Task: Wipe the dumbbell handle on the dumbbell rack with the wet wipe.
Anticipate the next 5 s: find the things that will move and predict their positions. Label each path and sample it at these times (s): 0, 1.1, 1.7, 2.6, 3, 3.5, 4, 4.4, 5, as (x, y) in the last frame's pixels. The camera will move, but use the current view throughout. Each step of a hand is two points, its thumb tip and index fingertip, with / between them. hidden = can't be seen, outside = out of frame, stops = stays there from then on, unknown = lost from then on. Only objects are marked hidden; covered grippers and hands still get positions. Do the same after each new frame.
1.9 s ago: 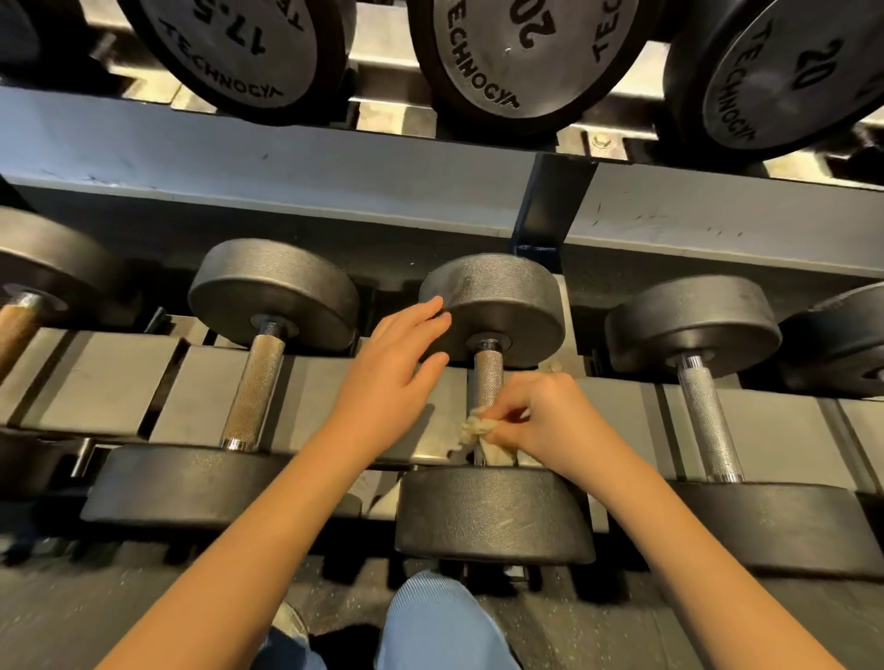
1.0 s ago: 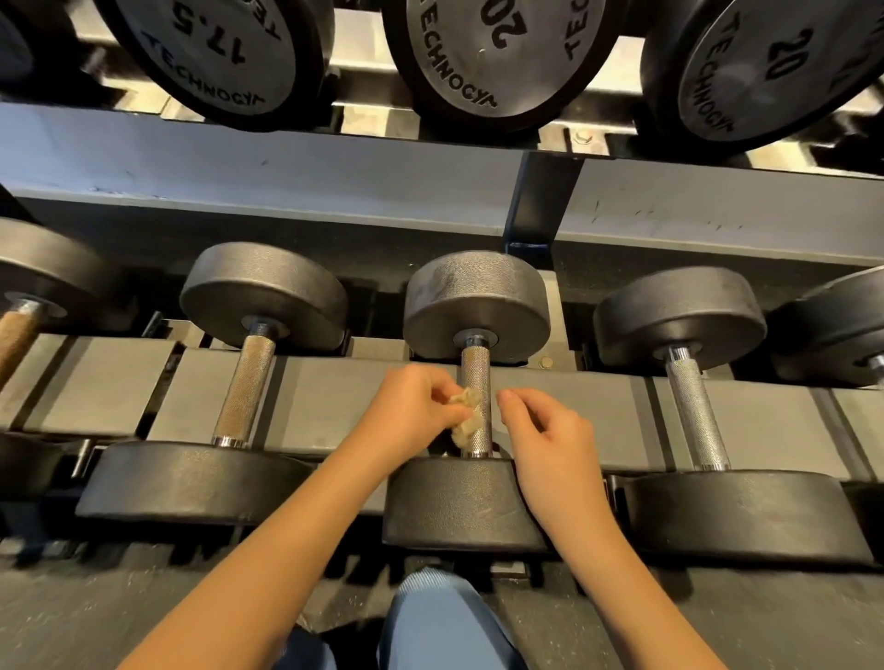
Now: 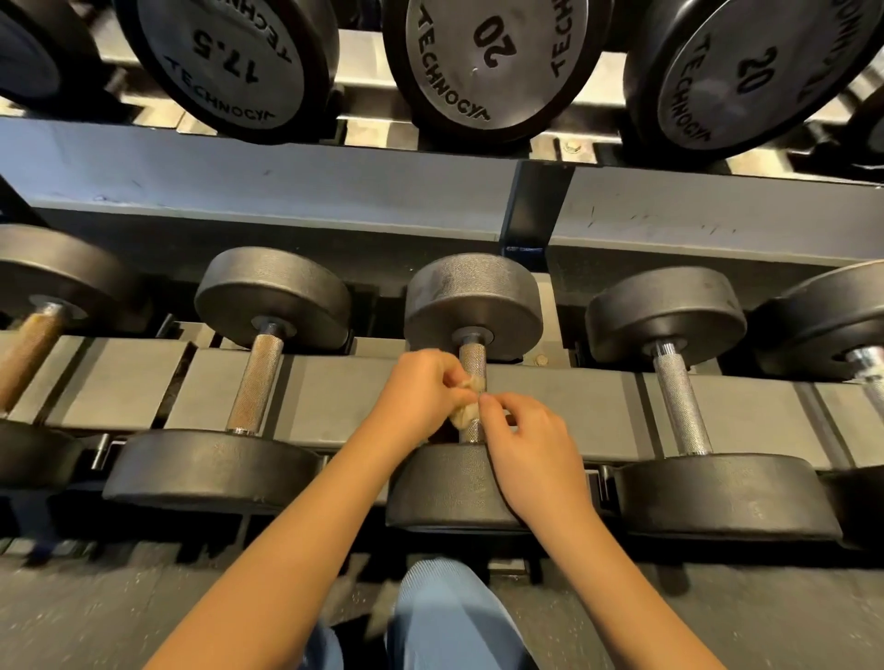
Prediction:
crumpled wet wipe: (467, 406) (250, 346) (258, 332) (249, 386) (258, 351) (244, 381) (247, 337) (266, 337) (268, 344)
left hand: (473, 391)/(467, 392) (246, 328)/(243, 335) (259, 326)/(257, 329) (245, 388)/(238, 384) (255, 356)/(251, 359) (250, 360)/(249, 365) (217, 315)/(211, 277) (220, 318)/(218, 283) (215, 324)/(204, 276)
right hand: (486, 393)/(477, 405) (315, 320)/(315, 279) (267, 321)/(276, 262) (266, 317)/(279, 260) (268, 318)/(278, 262) (237, 361)/(235, 347) (248, 330)/(248, 331) (269, 332)/(271, 337) (278, 326)/(279, 335)

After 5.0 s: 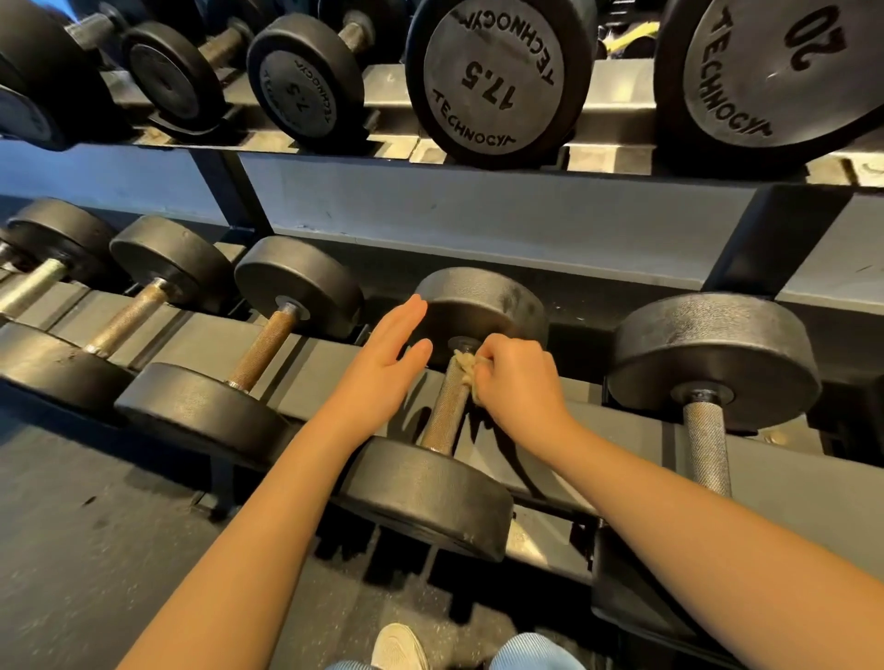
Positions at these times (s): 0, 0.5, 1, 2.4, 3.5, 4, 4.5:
crumpled wet wipe: (466, 366) (437, 432) (378, 340) (257, 327) (272, 308) (236, 367) (221, 312)
left hand: (428, 339)/(423, 292) (377, 342)/(378, 308) (239, 338)/(241, 321) (166, 326)/(184, 357) (165, 340)/(181, 350) (201, 344)/(218, 351) (219, 309)/(220, 308)
right hand: (480, 350)/(477, 358) (432, 430)/(425, 426) (366, 326)/(363, 325) (265, 317)/(263, 321) (277, 309)/(285, 311) (236, 358)/(232, 359) (272, 294)/(250, 272)

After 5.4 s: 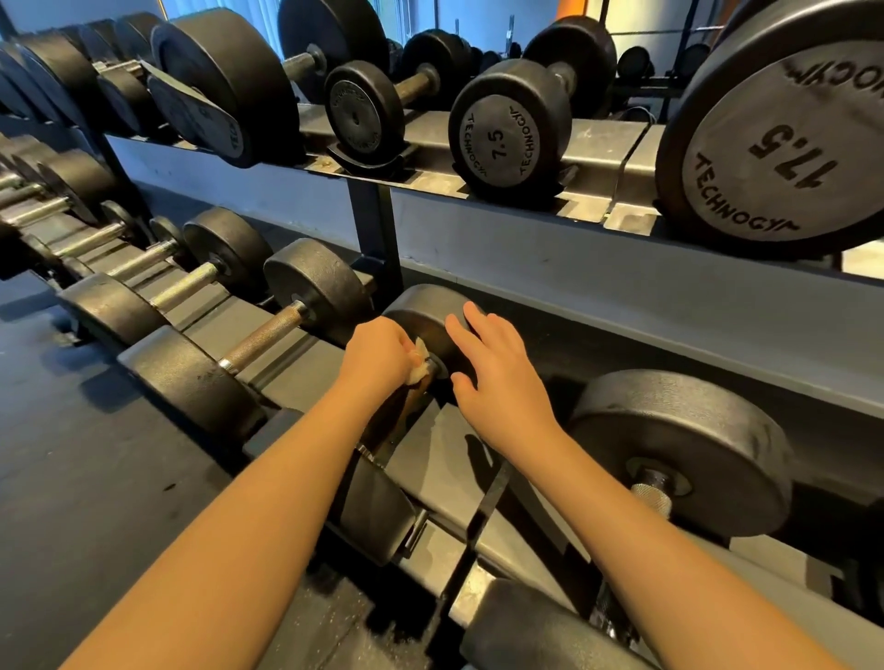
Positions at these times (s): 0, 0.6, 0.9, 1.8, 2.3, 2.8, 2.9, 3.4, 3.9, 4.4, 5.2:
crumpled wet wipe: (420, 367) (414, 374) (385, 401) (321, 355) (249, 303) (285, 315) (282, 327) (286, 307) (286, 305) (283, 327) (279, 323)
left hand: (419, 355)/(413, 358) (407, 375)/(399, 368) (390, 391)/(381, 380) (318, 347)/(318, 355) (236, 286)/(237, 299) (276, 304)/(279, 314) (280, 312)/(280, 326) (279, 301)/(285, 305) (282, 301)/(281, 311) (274, 324)/(273, 330) (247, 285)/(260, 282)
right hand: (456, 367)/(447, 305) (456, 370)/(447, 304) (456, 371)/(449, 304) (388, 317)/(387, 281) (303, 293)/(297, 273) (315, 300)/(297, 255) (314, 296)/(296, 252) (304, 297)/(295, 249) (293, 298)/(299, 251) (295, 302)/(299, 254) (280, 326)/(280, 318)

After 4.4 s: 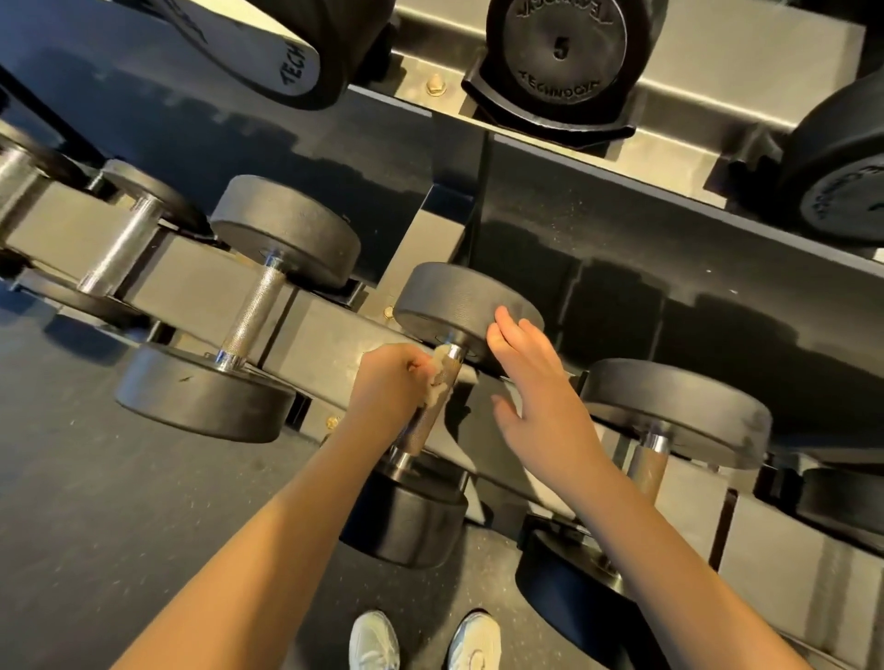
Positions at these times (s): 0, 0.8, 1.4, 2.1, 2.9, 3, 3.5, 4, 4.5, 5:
crumpled wet wipe: (437, 373) (467, 402) (442, 389) (448, 363) (420, 433) (416, 448) (315, 371) (262, 305) (271, 293) (259, 309)
left hand: (422, 369)/(425, 380) (414, 360)/(423, 347) (415, 316)/(433, 280) (411, 326)/(433, 281) (409, 338)/(429, 284) (405, 343)/(425, 289) (218, 318)/(234, 292) (197, 296)/(213, 277) (197, 299)/(210, 278) (187, 296)/(207, 275)
right hand: (495, 385)/(483, 311) (471, 408)/(464, 393) (438, 402)/(446, 376) (454, 362)/(447, 367) (416, 441)/(414, 443) (410, 456)/(410, 453) (311, 362)/(321, 345) (256, 311)/(239, 322) (264, 291)/(262, 304) (256, 300)/(254, 326)

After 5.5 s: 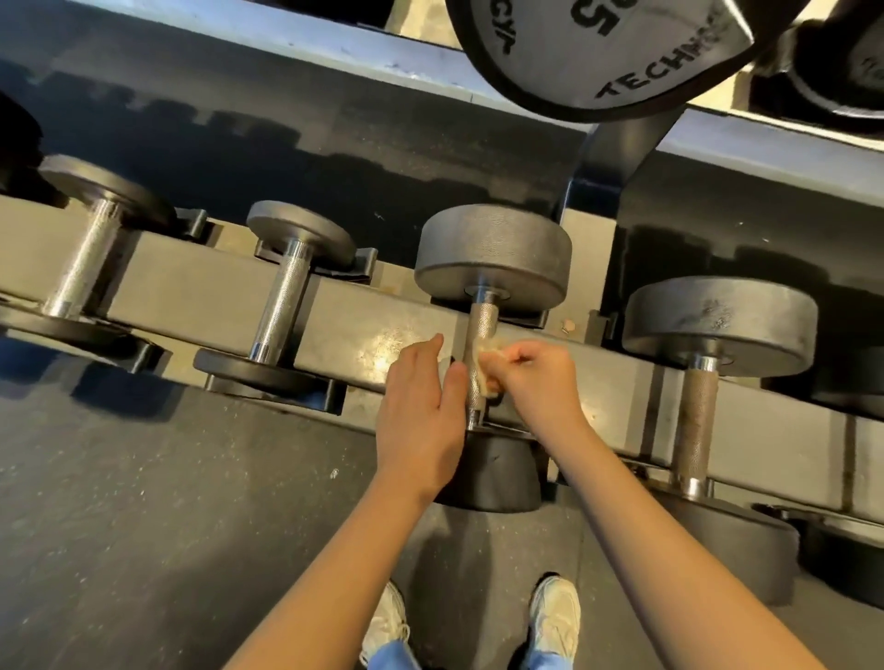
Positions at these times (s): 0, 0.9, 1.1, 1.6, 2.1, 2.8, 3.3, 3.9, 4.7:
crumpled wet wipe: (485, 369) (480, 354) (476, 313) (476, 320) (473, 346) (466, 370) (281, 270) (280, 248) (278, 294)
left hand: (456, 356)/(443, 326) (482, 361)/(489, 329) (472, 317)/(476, 296) (474, 324)/(465, 350) (476, 345)/(468, 359) (455, 375)/(455, 382) (282, 260)/(285, 260) (283, 243)/(280, 272) (279, 293)/(270, 321)
right hand: (482, 356)/(487, 373) (487, 349)/(473, 343) (499, 332)/(479, 325) (523, 358)/(500, 384) (522, 358)/(498, 385) (501, 363)/(479, 371) (368, 333)/(363, 307) (340, 351)/(345, 307) (334, 352)/(343, 305)

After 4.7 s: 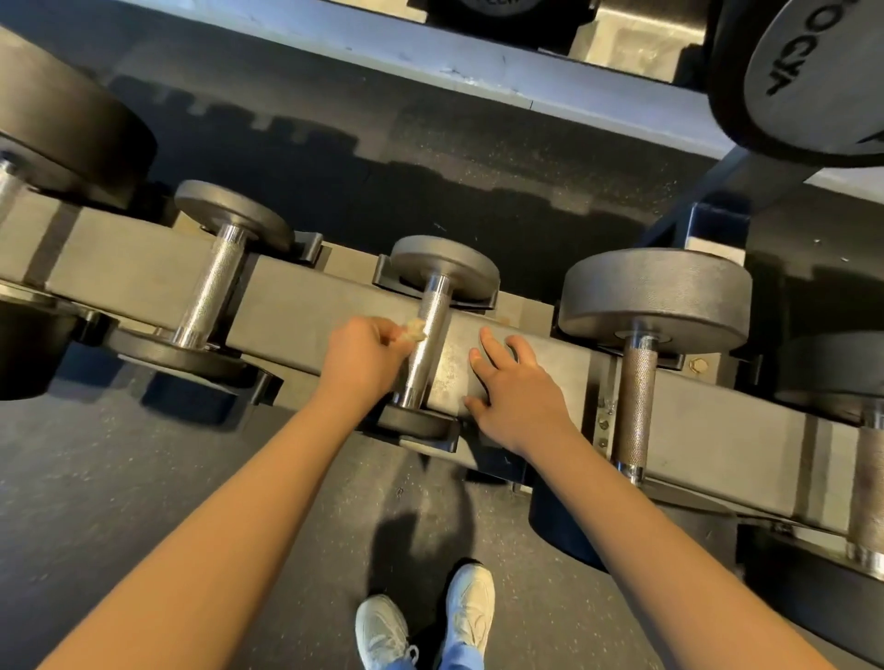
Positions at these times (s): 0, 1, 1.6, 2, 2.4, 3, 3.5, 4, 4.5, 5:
crumpled wet wipe: (413, 330) (423, 322) (404, 356) (418, 312) (416, 300) (382, 350) (226, 281) (202, 308) (205, 294) (205, 248)
left hand: (416, 330)/(403, 358) (362, 333)/(356, 290) (361, 337)/(359, 298) (355, 332)/(360, 301) (353, 332)/(359, 301) (291, 314)/(300, 286) (184, 299)/(177, 248) (181, 309)/(176, 249) (181, 309)/(177, 250) (161, 287)/(184, 245)
right hand: (464, 391)/(468, 339) (424, 307)/(419, 303) (409, 344)/(408, 338) (415, 314)/(408, 323) (418, 300)/(413, 301) (386, 343)/(387, 322) (226, 272)/(223, 257) (196, 303)/(198, 293) (201, 292)/(201, 285) (208, 250)/(194, 249)

